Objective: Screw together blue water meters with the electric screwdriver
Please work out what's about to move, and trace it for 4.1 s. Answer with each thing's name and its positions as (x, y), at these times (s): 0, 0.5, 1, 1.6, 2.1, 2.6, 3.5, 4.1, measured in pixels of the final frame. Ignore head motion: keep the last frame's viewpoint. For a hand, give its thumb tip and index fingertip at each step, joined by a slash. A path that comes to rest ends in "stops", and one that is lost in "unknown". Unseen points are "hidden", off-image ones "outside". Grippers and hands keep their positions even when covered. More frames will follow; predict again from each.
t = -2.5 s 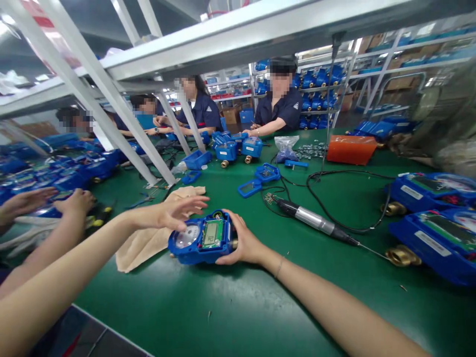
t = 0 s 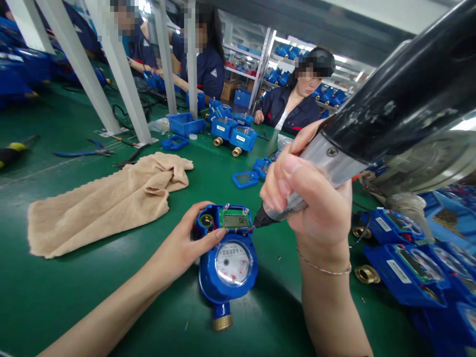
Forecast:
blue water meter with exposed circuit board: (228, 254) (228, 254) (225, 249) (225, 246) (226, 254) (224, 251) (266, 260) (261, 262)
black and silver electric screwdriver: (342, 154) (361, 149) (263, 94) (265, 109) (305, 103) (357, 168) (308, 225) (307, 219)
left hand: (225, 226)/(215, 206) (221, 228)/(212, 208) (220, 230)/(210, 210) (219, 229)/(210, 210) (216, 229)/(208, 207) (227, 252)/(187, 234) (256, 279)/(265, 236) (251, 280)/(271, 249)
right hand: (285, 154)/(304, 154) (322, 144)/(353, 108) (223, 18)/(235, 74) (208, 102)/(233, 105) (256, 104)/(272, 92) (326, 173)/(333, 164) (285, 219)/(291, 207) (287, 247)/(278, 238)

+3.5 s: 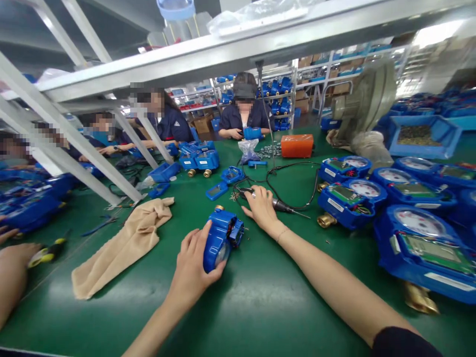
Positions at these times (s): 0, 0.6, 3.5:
blue water meter with exposed circuit board: (221, 239) (216, 240) (107, 216)
left hand: (220, 256)/(211, 222) (215, 258)/(211, 229) (120, 223)/(81, 218)
right hand: (246, 206)/(247, 194) (237, 224)/(235, 221) (230, 240)/(226, 234)

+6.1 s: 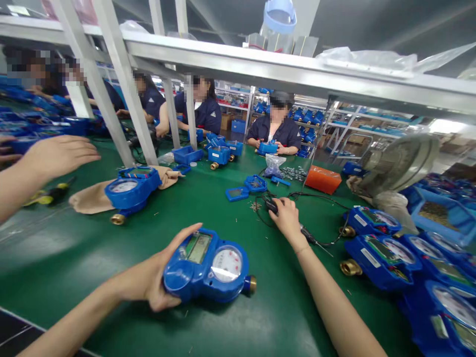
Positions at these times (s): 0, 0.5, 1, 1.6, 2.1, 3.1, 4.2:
blue water meter with covered display: (208, 268) (244, 273) (246, 274) (244, 274) (218, 261) stops
black and silver electric screwdriver: (292, 221) (302, 195) (317, 183) (289, 208) (252, 195) (252, 200) (176, 188)
left hand: (181, 298)/(205, 223) (214, 279)/(237, 227) (227, 269)/(229, 235) (226, 258)/(230, 233) (210, 234)/(222, 219) (210, 233)/(223, 218) (214, 232)/(225, 211)
right hand: (268, 210)/(270, 202) (291, 196)/(296, 192) (285, 187)/(295, 178) (256, 214)/(262, 204) (221, 224)/(229, 211) (217, 226)/(233, 216) (167, 203)/(174, 191)

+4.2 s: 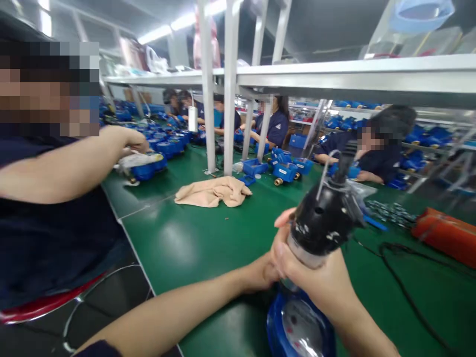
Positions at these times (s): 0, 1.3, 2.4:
blue water meter with covered display: (299, 317) (285, 275) hidden
black and silver electric screwdriver: (316, 238) (323, 233) (356, 226)
left hand: (295, 273)/(301, 246) (297, 265)/(302, 236) unknown
right hand: (274, 235)/(278, 221) (276, 231)/(290, 232) (307, 230)/(314, 217)

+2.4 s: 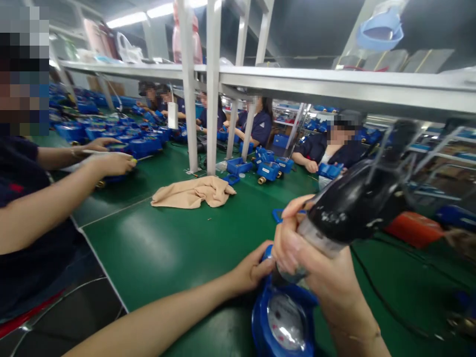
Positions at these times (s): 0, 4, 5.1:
blue water meter with covered display: hidden (283, 302) (261, 296)
black and silver electric screwdriver: (331, 223) (464, 251) outside
right hand: (289, 229)/(295, 216) (448, 220)/outside (348, 250)/(364, 246)

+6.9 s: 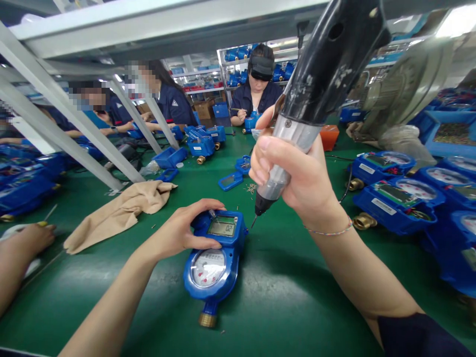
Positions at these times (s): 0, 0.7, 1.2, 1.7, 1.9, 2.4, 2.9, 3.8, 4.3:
blue water meter with covered display: (215, 255) (215, 253) (200, 252) (196, 246) (192, 250) (196, 247) (219, 226) (209, 261) (206, 258)
black and silver electric screwdriver: (301, 124) (257, 157) (256, 208) (243, 224) (243, 224) (243, 224) (240, 220) (237, 216) (241, 189)
left hand: (219, 243)/(223, 207) (225, 275)/(196, 253) (179, 243)/(181, 232) (172, 232)/(187, 230) (173, 231)/(183, 227) (188, 286)/(181, 272) (198, 221)/(195, 210) (225, 239)/(229, 213) (220, 219)/(230, 206)
right hand: (256, 135)/(268, 131) (237, 170)/(237, 159) (249, 211)/(250, 204) (222, 209)/(221, 190) (189, 249)/(176, 211) (195, 243)/(204, 215) (219, 210)/(236, 205) (241, 207)/(248, 213) (250, 200)/(248, 188)

